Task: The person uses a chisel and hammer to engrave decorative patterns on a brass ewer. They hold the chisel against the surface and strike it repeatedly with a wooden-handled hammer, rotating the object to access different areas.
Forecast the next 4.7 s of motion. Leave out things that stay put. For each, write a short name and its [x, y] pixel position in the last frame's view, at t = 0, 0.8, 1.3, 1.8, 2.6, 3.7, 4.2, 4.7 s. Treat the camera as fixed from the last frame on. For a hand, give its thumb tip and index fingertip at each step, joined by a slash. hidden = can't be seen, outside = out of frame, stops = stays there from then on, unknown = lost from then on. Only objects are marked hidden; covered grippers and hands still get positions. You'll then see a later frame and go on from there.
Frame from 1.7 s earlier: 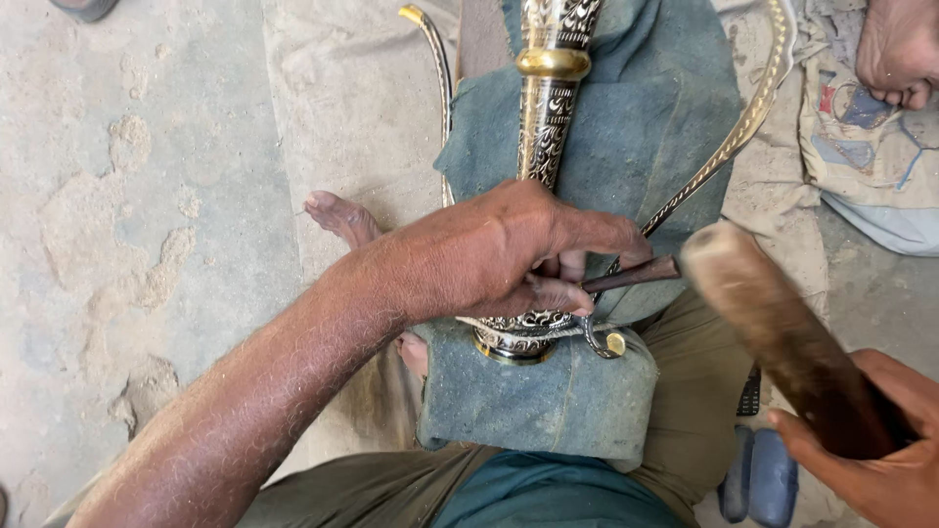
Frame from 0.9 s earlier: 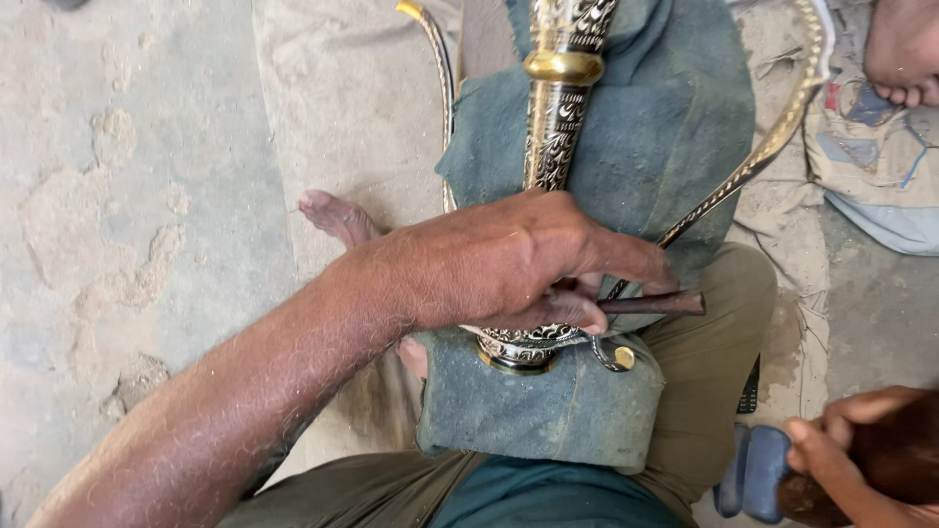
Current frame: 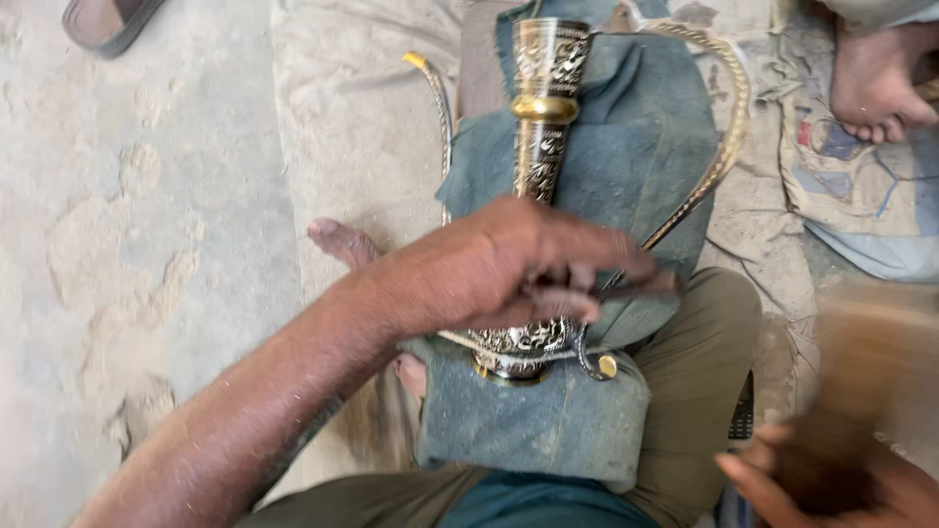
small dark steel chisel: [628, 290] [563, 239] [579, 239] [535, 205] [532, 217] [548, 229] [543, 230] [532, 252]
flat wooden mallet stick: [851, 403] [918, 207] [932, 178] outside [765, 143] [775, 191] outside [784, 133]
left hand: [617, 317]/[666, 269] [557, 285]/[568, 218] [567, 288]/[579, 221] [544, 261]/[541, 199] [542, 268]/[532, 210] [547, 282]/[544, 205] [553, 275]/[552, 193] [537, 304]/[537, 229]
right hand: [731, 439]/[748, 399] [816, 307]/[839, 266] [834, 315]/[834, 297] [829, 302]/[834, 259] [832, 208]/[797, 158] [854, 265]/[837, 203] [883, 256]/[910, 230] [847, 248]/[845, 205]

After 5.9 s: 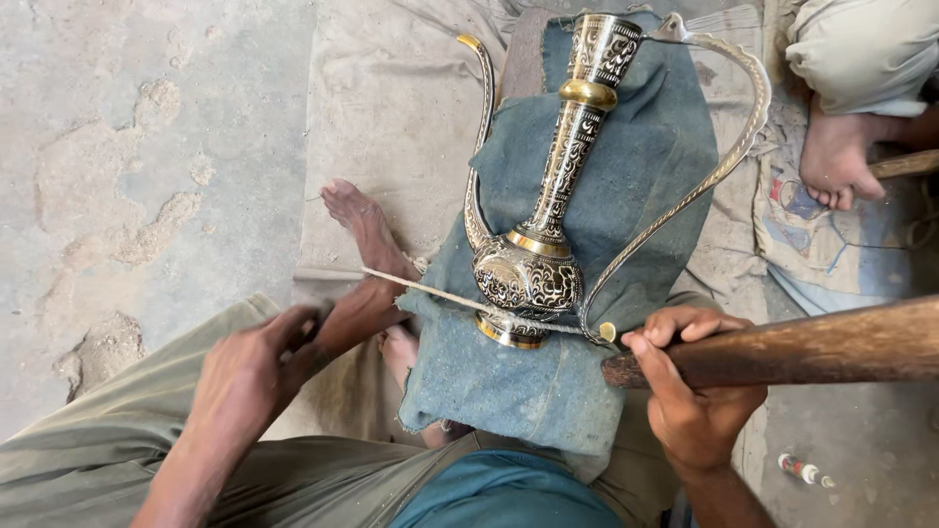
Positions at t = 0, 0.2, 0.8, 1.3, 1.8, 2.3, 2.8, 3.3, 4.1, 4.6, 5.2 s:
small dark steel chisel: [304, 331] [280, 319] [568, 206] [615, 241] [607, 224] [610, 241] [633, 276] [615, 290] [623, 319] [513, 229] [492, 245]
flat wooden mallet stick: [792, 349] [784, 322] [818, 282] [804, 342] [719, 266] [694, 269] [754, 399] [731, 399] [719, 449] [769, 339] [682, 224]
left hand: [314, 345]/[317, 306] [259, 343]/[267, 316] [578, 252]/[578, 191] [603, 275]/[625, 217] [595, 264]/[599, 217] [594, 273]/[617, 226] [610, 297]/[647, 262] [606, 272]/[640, 274] [629, 293]/[644, 310] [535, 266]/[511, 225] [526, 260]/[511, 225]
right hand: [639, 349]/[693, 337] [630, 333]/[673, 323] [678, 369]/[706, 339] [725, 366]/[752, 339] [730, 344]/[736, 306] [730, 338]/[730, 294] [705, 397]/[724, 373] [645, 402]/[665, 395] [632, 402]/[641, 410] [698, 394]/[737, 352] [790, 265]/[791, 183]

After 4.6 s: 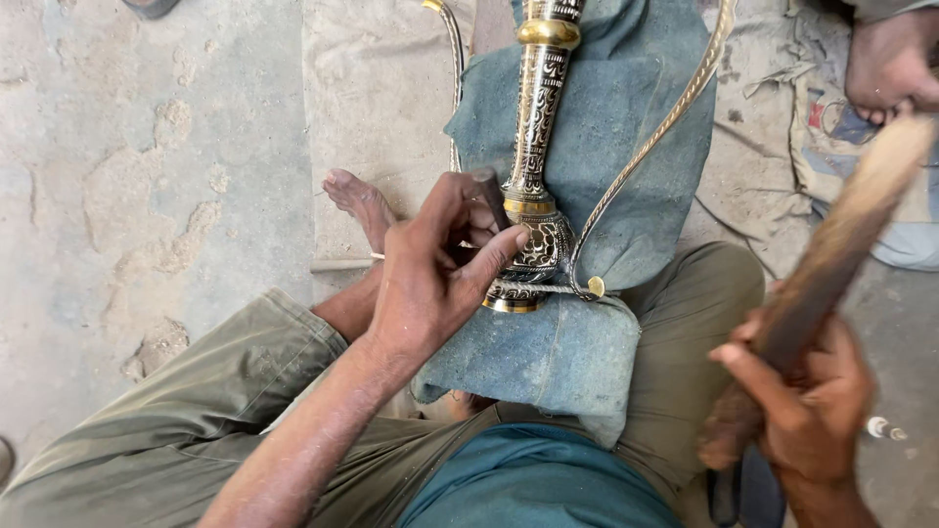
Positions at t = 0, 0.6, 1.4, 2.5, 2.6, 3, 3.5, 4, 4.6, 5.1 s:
ornate engraved brass ewer: [530, 150] [530, 150] [530, 150] [526, 144] [522, 146] [541, 126] [639, 153] [628, 162] [614, 140] [614, 140]
small dark steel chisel: [494, 202] [477, 222] [479, 236] [423, 158] [424, 152] [376, 123] [507, 202] [490, 215] [475, 272] [619, 188]
flat wooden mallet stick: [814, 286] [659, 170] [669, 161] hidden hidden hidden hidden hidden hidden [650, 328]
left hand: [521, 237]/[492, 198] [515, 232]/[492, 198] [517, 233]/[478, 212] [441, 159]/[433, 159] [441, 152]/[438, 168] [398, 132]/[413, 142] [543, 179]/[524, 168] [545, 188]/[526, 172] [488, 279]/[503, 250] [635, 245]/[626, 195]
right hand: [735, 355]/[778, 305] [790, 198]/[766, 102] [894, 204]/[928, 80] [571, 227]/[609, 162] [561, 236]/[582, 186] [625, 219]/[652, 172] [673, 202]/[693, 169] [632, 238]/[617, 229] [571, 268]/[582, 246] [619, 354]/[625, 314]

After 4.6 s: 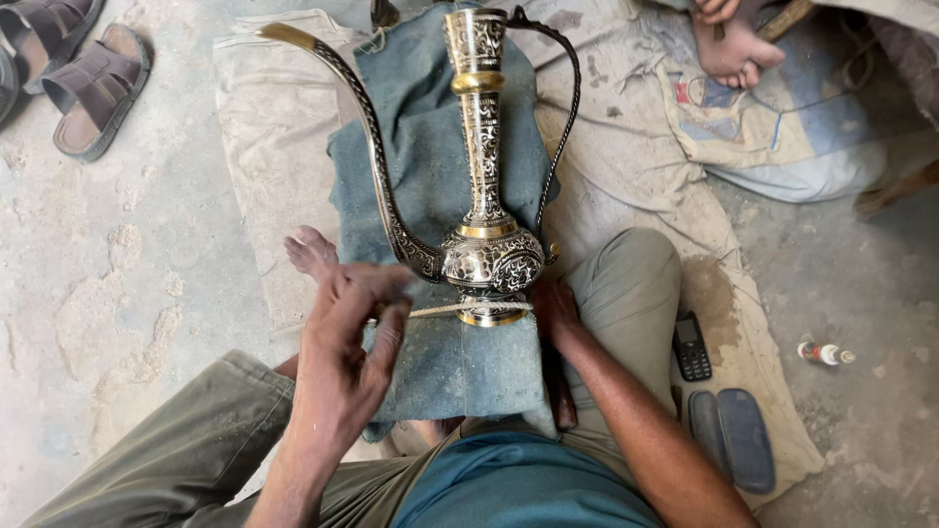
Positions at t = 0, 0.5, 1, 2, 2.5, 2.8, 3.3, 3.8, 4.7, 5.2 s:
small dark steel chisel: [387, 305] [479, 210] [584, 227] [593, 247] [595, 248] [548, 235] [539, 258] [540, 263] [538, 254] [532, 251]
flat wooden mallet stick: hidden [589, 324] [741, 283] [705, 316] [681, 335] [720, 334] [812, 299] [716, 294] [741, 266] [835, 258]
left hand: [399, 308]/[407, 281] [504, 251]/[490, 214] [576, 256]/[600, 209] [573, 268]/[606, 231] [584, 264]/[625, 225] [531, 266]/[553, 211] [517, 278]/[553, 233] [516, 277]/[552, 236] [518, 274]/[551, 229] [517, 277]/[544, 224]
right hand: [529, 291]/[534, 270] [565, 354]/[566, 318] [671, 370]/[688, 331] [667, 383]/[695, 371] [660, 391]/[677, 372] [690, 374]/[696, 343] [732, 355]/[746, 323] [732, 320]/[750, 281] [756, 324]/[775, 282] [770, 303]/[791, 286]

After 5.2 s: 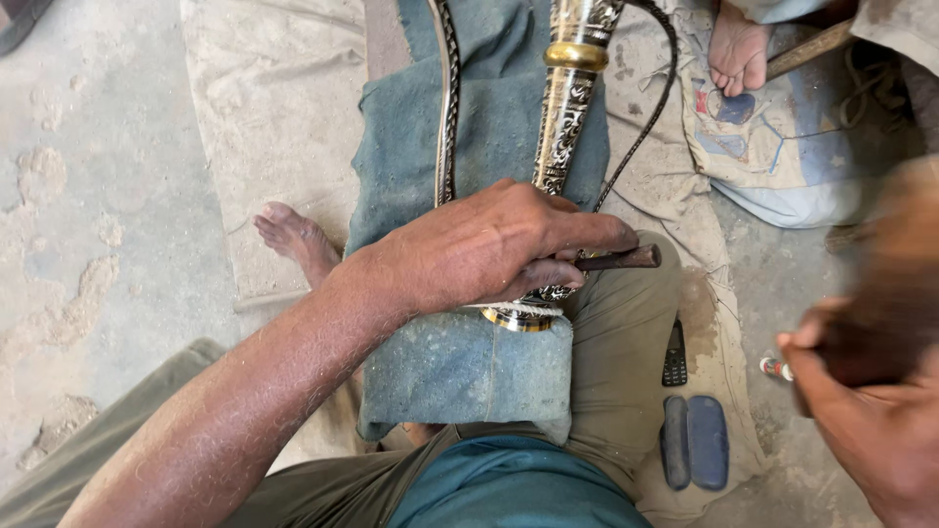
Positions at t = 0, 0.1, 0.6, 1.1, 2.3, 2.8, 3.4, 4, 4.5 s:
small dark steel chisel: [613, 260] [616, 255] [619, 251] [615, 252] [580, 201] [585, 201] [601, 206] [606, 213] [599, 209]
flat wooden mallet stick: [880, 301] [889, 278] [859, 280] [782, 288] [873, 181] [784, 213] [886, 230] [804, 223] [785, 223]
left hand: [588, 285]/[635, 232] [583, 286]/[629, 232] [585, 281]/[635, 226] [581, 281]/[637, 223] [567, 240]/[580, 173] [570, 246]/[584, 180] [574, 253]/[612, 183] stops
right hand: [801, 331]/[831, 319] [801, 343]/[816, 318] [804, 340]/[825, 315] [813, 341]/[829, 320] [875, 247]/[838, 244] [827, 263]/[829, 239] [793, 304]/[805, 288] [813, 316]/[825, 272] [814, 299]/[837, 278]

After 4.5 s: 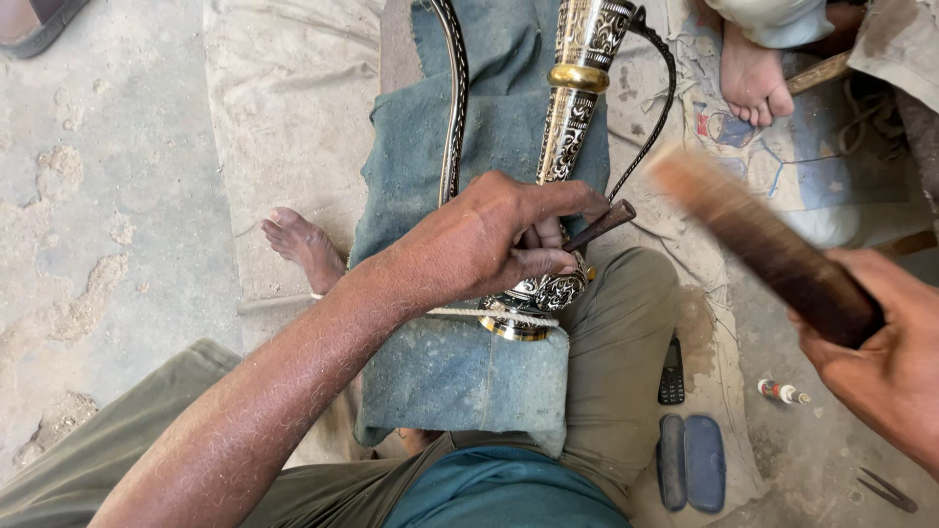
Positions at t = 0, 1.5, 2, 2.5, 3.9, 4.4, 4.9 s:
small dark steel chisel: [597, 227] [593, 213] [592, 219] [572, 231] [593, 251] stops
flat wooden mallet stick: [766, 249] [871, 302] [856, 219] [903, 332] [788, 298] [809, 285] [897, 270]
left hand: [579, 267]/[610, 204] [570, 258]/[593, 185] [569, 262]/[597, 189] [555, 268]/[586, 210] [571, 282]/[617, 229] [575, 282]/[617, 228] [578, 278]/[622, 221]
right hand: [793, 321]/[814, 301] [817, 280]/[826, 260] [759, 331]/[761, 297] [786, 328]/[827, 314] [866, 309]/[833, 324] [886, 308]/[861, 328] [836, 345]/[866, 348]

